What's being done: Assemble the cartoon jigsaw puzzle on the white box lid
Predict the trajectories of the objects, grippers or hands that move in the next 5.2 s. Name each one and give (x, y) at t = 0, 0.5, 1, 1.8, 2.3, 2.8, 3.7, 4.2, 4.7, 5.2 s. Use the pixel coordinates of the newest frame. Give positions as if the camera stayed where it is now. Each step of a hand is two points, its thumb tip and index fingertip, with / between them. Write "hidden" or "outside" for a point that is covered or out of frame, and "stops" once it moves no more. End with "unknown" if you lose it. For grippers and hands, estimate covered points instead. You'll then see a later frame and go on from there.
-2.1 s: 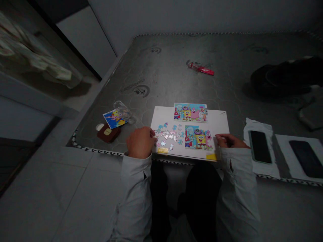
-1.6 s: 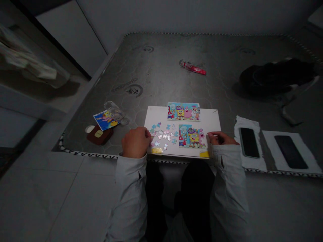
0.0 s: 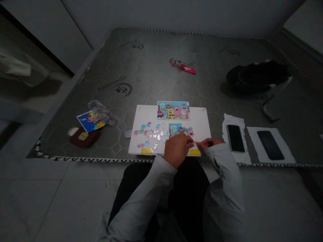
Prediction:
left hand: (193, 145)/(192, 143) (194, 145)/(192, 143) (175, 133)/(176, 130) (153, 128)/(153, 126) (150, 130)/(150, 127) (168, 134)/(168, 132) (138, 133)/(138, 131) (136, 134)/(137, 131) (155, 132)/(155, 130) (157, 132)/(156, 131)
right hand: (196, 142)/(201, 147) (200, 136)/(204, 140) (197, 137)/(199, 140) (197, 136)/(199, 141) (198, 134)/(199, 139) stops

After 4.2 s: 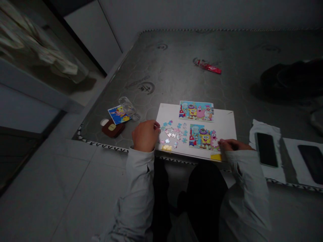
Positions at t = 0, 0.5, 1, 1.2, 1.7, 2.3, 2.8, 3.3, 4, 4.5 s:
pink jigsaw piece: (218, 147) (218, 147) (218, 147) (213, 139) (211, 139) (215, 141) stops
left hand: (159, 130)/(159, 128) (176, 131)/(176, 129) (178, 131)/(176, 130) (186, 129)/(188, 127) (207, 138)/(209, 137) (207, 142)/(207, 139) (209, 144)/(209, 143) stops
right hand: (221, 139)/(221, 143) (220, 139)/(221, 143) (220, 138)/(220, 143) (214, 137)/(214, 141) (212, 137)/(210, 139) (217, 138)/(218, 142) (213, 141)/(217, 145) (214, 142)/(217, 146) (214, 140)/(215, 140) unknown

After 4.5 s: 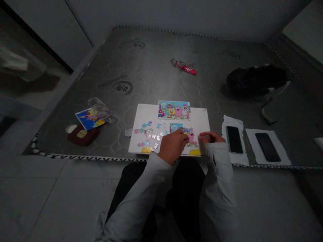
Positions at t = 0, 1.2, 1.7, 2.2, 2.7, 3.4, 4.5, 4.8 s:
left hand: (188, 141)/(188, 141) (127, 131)/(132, 131) (125, 134)/(130, 134) (127, 130)/(131, 129) (135, 130)/(133, 129) (135, 129)/(137, 129) (140, 129)/(139, 127) (141, 128)/(140, 125)

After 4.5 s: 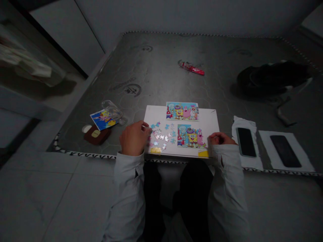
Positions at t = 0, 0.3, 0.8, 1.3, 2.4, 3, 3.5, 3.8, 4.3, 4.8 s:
blue patterned jigsaw piece: hidden hidden (152, 132) (151, 131) (183, 131) (194, 129) stops
left hand: (149, 129)/(148, 128) (149, 129)/(149, 126) (150, 131)/(148, 132) (150, 131)/(147, 131) (181, 130)/(182, 130) (189, 131)/(189, 129) (189, 136)/(190, 134) stops

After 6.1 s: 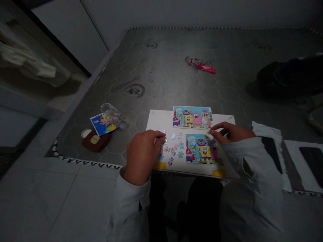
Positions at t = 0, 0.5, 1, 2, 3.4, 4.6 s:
pale blue and pink jigsaw piece: (165, 132) (165, 132) (164, 132) (180, 135) (198, 136) (200, 135)
left hand: (162, 138)/(163, 136) (158, 137)/(161, 135) (160, 137)/(163, 134) (179, 139)/(179, 134) (194, 136)/(195, 136) (198, 139)/(197, 134)
right hand: (211, 127)/(212, 130) (207, 128)/(209, 131) (201, 129)/(204, 132) (216, 131)/(217, 132) (197, 135)/(199, 137) (203, 135)/(204, 135)

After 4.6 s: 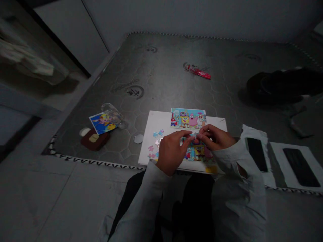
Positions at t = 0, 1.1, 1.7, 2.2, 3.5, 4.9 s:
pale blue and pink jigsaw piece: (195, 135) (198, 135) (198, 135) (199, 135) (210, 139) (178, 142)
left hand: (193, 138)/(192, 134) (144, 139)/(145, 132) (145, 138)/(145, 132) (153, 137)/(152, 132) (164, 149)/(165, 146) (159, 141)/(161, 139)
right hand: (197, 134)/(199, 135) (199, 134)/(199, 135) (200, 134)/(199, 135) (200, 134)/(200, 135) (211, 134)/(212, 136) (180, 143)/(179, 140)

